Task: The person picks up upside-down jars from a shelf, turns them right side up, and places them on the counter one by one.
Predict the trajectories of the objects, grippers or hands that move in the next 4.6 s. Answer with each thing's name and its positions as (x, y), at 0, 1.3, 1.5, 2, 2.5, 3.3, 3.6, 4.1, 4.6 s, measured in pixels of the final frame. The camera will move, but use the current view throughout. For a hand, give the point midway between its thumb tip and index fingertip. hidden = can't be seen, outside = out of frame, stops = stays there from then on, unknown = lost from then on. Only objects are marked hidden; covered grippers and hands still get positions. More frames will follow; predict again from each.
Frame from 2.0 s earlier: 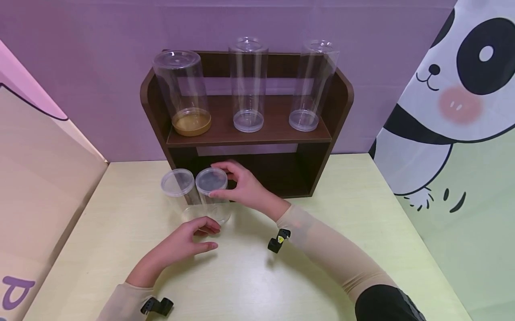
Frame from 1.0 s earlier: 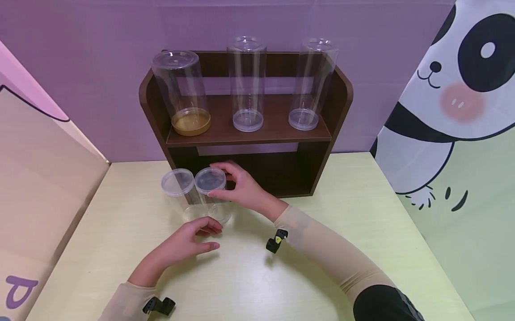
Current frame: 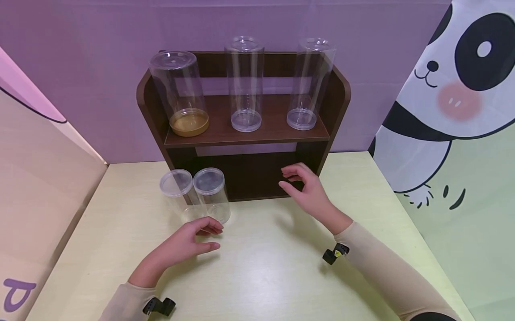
left hand: (216, 236) (216, 236) (216, 236) (218, 233) (206, 203) (181, 118) (180, 107) (183, 99) (181, 100)
right hand: (272, 177) (310, 159) stops

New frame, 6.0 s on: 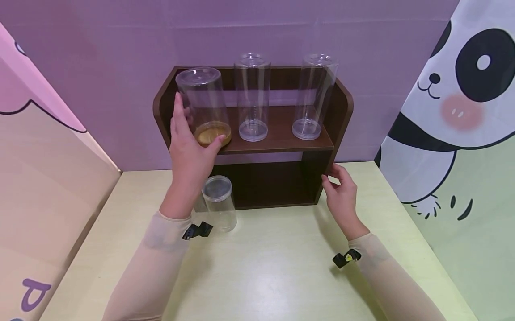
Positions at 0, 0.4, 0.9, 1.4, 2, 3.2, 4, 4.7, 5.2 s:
clear jar with gold lid: (205, 108) (206, 114) (213, 125) (229, 144) (255, 170) (269, 200) (274, 210) (273, 210) (281, 209)
left hand: (197, 117) (198, 124) (203, 135) (214, 152) (238, 178) (251, 206) (257, 214) (264, 226) (256, 221)
right hand: (315, 170) (315, 169) (315, 170) (315, 170) (315, 170) (307, 176) (269, 192) (269, 192) (289, 194)

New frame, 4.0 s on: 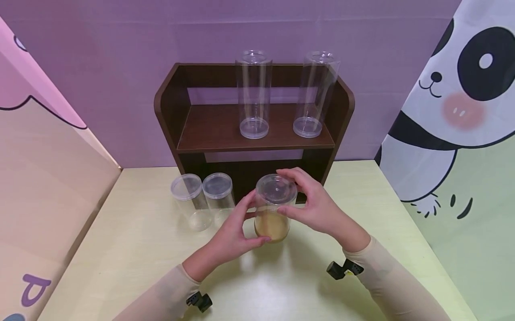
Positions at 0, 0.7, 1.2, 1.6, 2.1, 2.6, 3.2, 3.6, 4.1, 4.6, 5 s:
clear jar with gold lid: (274, 208) (274, 208) (281, 207) (285, 208) (287, 212) (278, 215) (274, 218) (274, 217) (272, 219) (271, 218) (265, 214)
left hand: (258, 212) (264, 224) (257, 219) (254, 211) (254, 208) (252, 202) (264, 198) (265, 199) (266, 202) (261, 200) (239, 194)
right hand: (269, 190) (269, 190) (289, 192) (301, 203) (298, 211) (291, 222) (272, 227) (270, 227) (269, 219) (268, 217) (263, 214)

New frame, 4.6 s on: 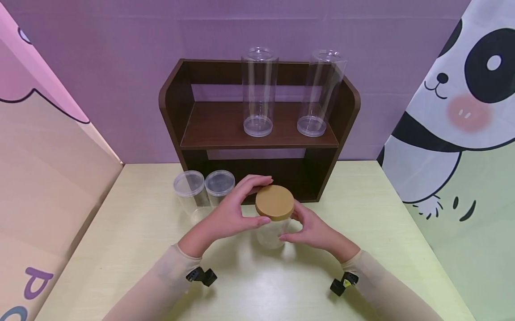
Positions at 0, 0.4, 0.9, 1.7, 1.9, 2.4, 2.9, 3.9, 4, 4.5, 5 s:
clear jar with gold lid: (274, 217) (267, 212) (257, 202) (252, 201) stops
left hand: (264, 199) (242, 192) (212, 185) (203, 185) (203, 186) (204, 185) (202, 185) (190, 173) (182, 164) (169, 134) (170, 130)
right hand: (270, 216) (265, 213) (254, 205) (250, 205) (249, 206) (250, 206) (259, 200) (283, 190) stops

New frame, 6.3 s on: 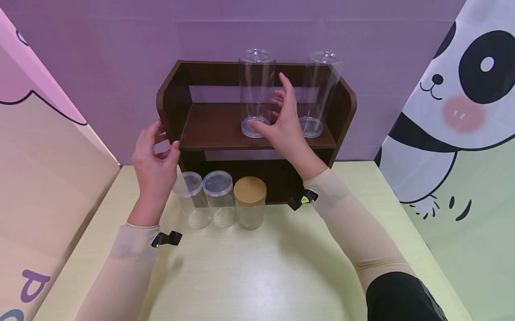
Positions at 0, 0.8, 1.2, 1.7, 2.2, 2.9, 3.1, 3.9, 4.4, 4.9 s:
tall clear jar with clear lid: (257, 94) (259, 96) (262, 107) (272, 127) (271, 158) (267, 186) (268, 191) (265, 200) (258, 208) (256, 209)
left hand: (168, 131) (169, 130) (169, 130) (168, 130) (169, 130) (168, 130) (168, 130) (193, 152) (245, 180) (253, 192)
right hand: (256, 100) (255, 101) (259, 115) (268, 136) (268, 163) (264, 190) (265, 195) (261, 204) (256, 210) (255, 213)

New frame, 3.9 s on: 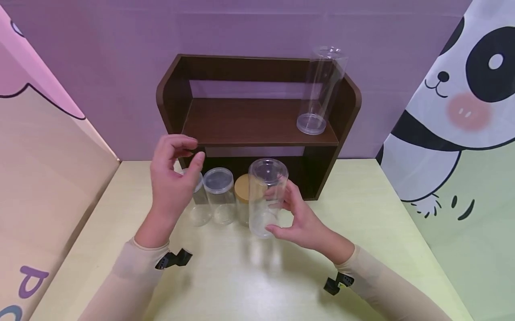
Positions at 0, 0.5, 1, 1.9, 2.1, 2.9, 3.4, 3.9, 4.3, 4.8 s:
tall clear jar with clear lid: (266, 198) (259, 206) (258, 208) (257, 205) (260, 204) (258, 197) (257, 191) (263, 190) (266, 189) (270, 192)
left hand: (193, 149) (247, 179) (255, 190) (238, 192) (234, 194) (216, 192) (212, 190) (217, 193) (222, 198) (234, 209)
right hand: (263, 202) (258, 208) (256, 211) (263, 212) (266, 210) (282, 199) (286, 190) (291, 184) (296, 179) (300, 174)

